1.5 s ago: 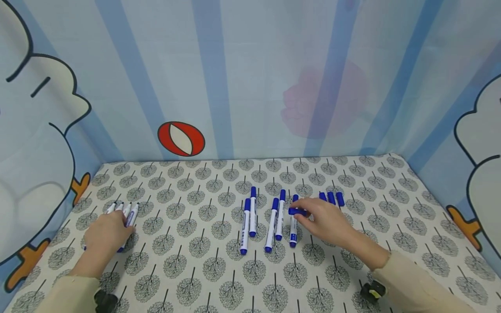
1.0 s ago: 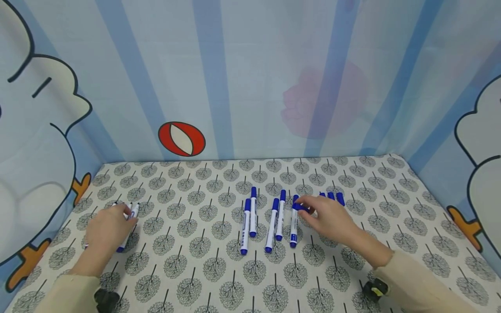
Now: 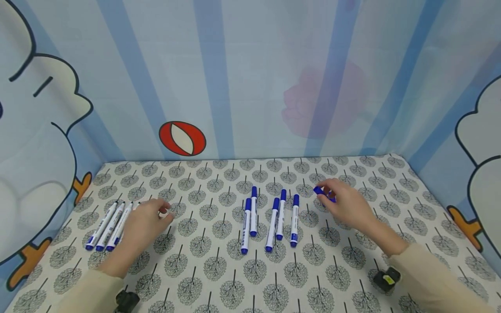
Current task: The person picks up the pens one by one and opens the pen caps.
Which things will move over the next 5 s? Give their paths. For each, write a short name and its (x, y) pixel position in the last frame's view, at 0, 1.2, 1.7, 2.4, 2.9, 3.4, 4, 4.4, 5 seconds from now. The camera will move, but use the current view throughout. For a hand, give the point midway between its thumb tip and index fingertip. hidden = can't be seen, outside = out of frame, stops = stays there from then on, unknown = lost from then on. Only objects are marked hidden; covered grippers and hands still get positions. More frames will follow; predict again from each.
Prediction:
blue marker cap: (320, 191) (348, 188) (351, 192) (349, 196) stops
left hand: (178, 207) (206, 215) (213, 215) (224, 219) (227, 220) (232, 220) (242, 219) stops
right hand: (312, 190) (339, 186) (342, 190) (340, 192) (339, 192) (341, 190) (343, 185) (335, 182) (321, 185)

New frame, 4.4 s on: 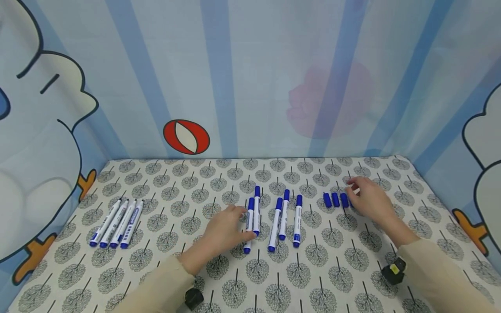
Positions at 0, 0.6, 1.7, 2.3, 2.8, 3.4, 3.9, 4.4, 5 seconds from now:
white marker with blue end: (250, 227) (246, 227) (238, 222) (234, 212) (235, 202) (242, 199) (250, 203) (260, 207) (264, 210)
blue marker cap: (251, 203) (250, 203) (249, 203) (250, 196) (252, 191) (261, 191) (271, 198) (282, 204) (286, 208)
left hand: (251, 218) (249, 220) (238, 219) (235, 208) (234, 201) (237, 198) (244, 202) (252, 204) (255, 207)
right hand: (339, 183) (325, 186) (317, 192) (314, 192) (306, 192) (293, 193) (283, 195) (277, 200) (276, 206)

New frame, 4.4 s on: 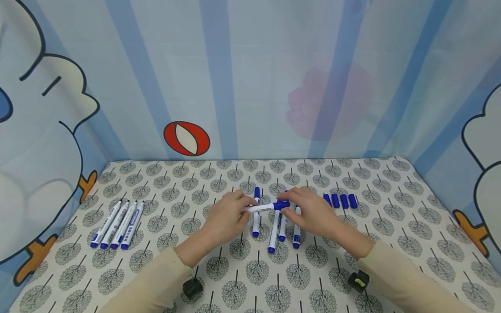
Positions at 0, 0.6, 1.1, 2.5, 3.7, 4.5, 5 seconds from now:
white marker with blue end: (260, 208) (264, 211) (263, 212) (235, 209) (204, 210) (181, 207) (168, 209)
blue marker cap: (282, 205) (286, 209) (286, 209) (304, 203) (305, 203) (309, 204) (311, 205)
left hand: (252, 205) (255, 208) (256, 209) (232, 206) (204, 210) (185, 208) (174, 210)
right hand: (276, 201) (276, 207) (275, 208) (294, 200) (297, 201) (301, 201) (302, 202)

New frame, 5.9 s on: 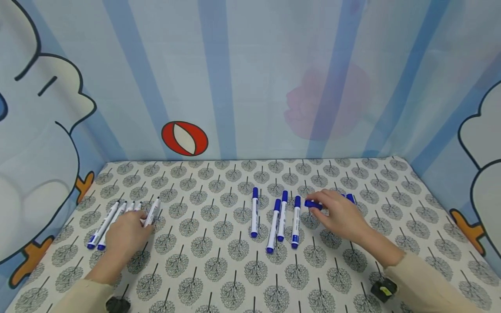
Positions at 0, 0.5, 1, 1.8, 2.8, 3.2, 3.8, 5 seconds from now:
white marker with blue end: (149, 218) (147, 223) (144, 222) (142, 222) stops
blue marker cap: (313, 204) (313, 205) (313, 205) (313, 206) (318, 202) (325, 199) (337, 191) (359, 191)
left hand: (157, 219) (154, 222) (151, 222) (148, 224) (162, 212) (182, 210) (209, 211) (236, 209)
right hand: (303, 201) (304, 202) (304, 202) (304, 202) (308, 199) (314, 196) (327, 188) (349, 189)

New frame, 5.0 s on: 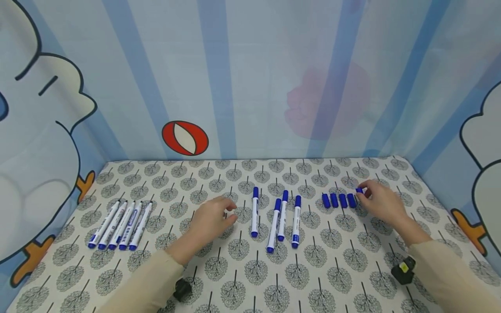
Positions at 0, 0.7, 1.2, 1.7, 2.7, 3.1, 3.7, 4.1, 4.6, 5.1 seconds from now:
white marker with blue end: (255, 215) (255, 215) (255, 215) (255, 214) (255, 214) (254, 213) (250, 209) (246, 206) (248, 206) (250, 209)
blue marker cap: (256, 192) (256, 192) (256, 192) (255, 192) (257, 192) (258, 193) (260, 193) (261, 193) (266, 195) (270, 203)
left hand: (237, 208) (246, 208) (250, 206) (252, 206) (255, 211) (254, 212) (249, 207) stops
right hand: (349, 189) (350, 192) (350, 193) (352, 190) (338, 183) (327, 185) (316, 188) (307, 192) (297, 195) (286, 199)

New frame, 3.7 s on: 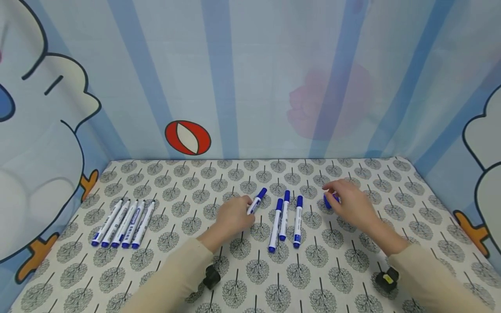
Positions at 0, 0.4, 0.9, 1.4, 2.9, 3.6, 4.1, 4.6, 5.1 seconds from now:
white marker with blue end: (251, 209) (248, 206) (250, 206) (252, 208) (263, 213) (263, 215) (261, 219) (236, 212) (228, 209)
blue marker cap: (262, 193) (263, 193) (268, 195) (271, 202) (285, 212) (283, 214) (282, 218) (303, 206) (307, 203)
left hand: (251, 207) (249, 206) (247, 205) (247, 207) (256, 210) (255, 212) (253, 214) (233, 207) (222, 206)
right hand: (318, 188) (309, 192) (299, 195) (288, 199) (275, 209) (274, 212) (273, 216) (296, 208) (295, 200)

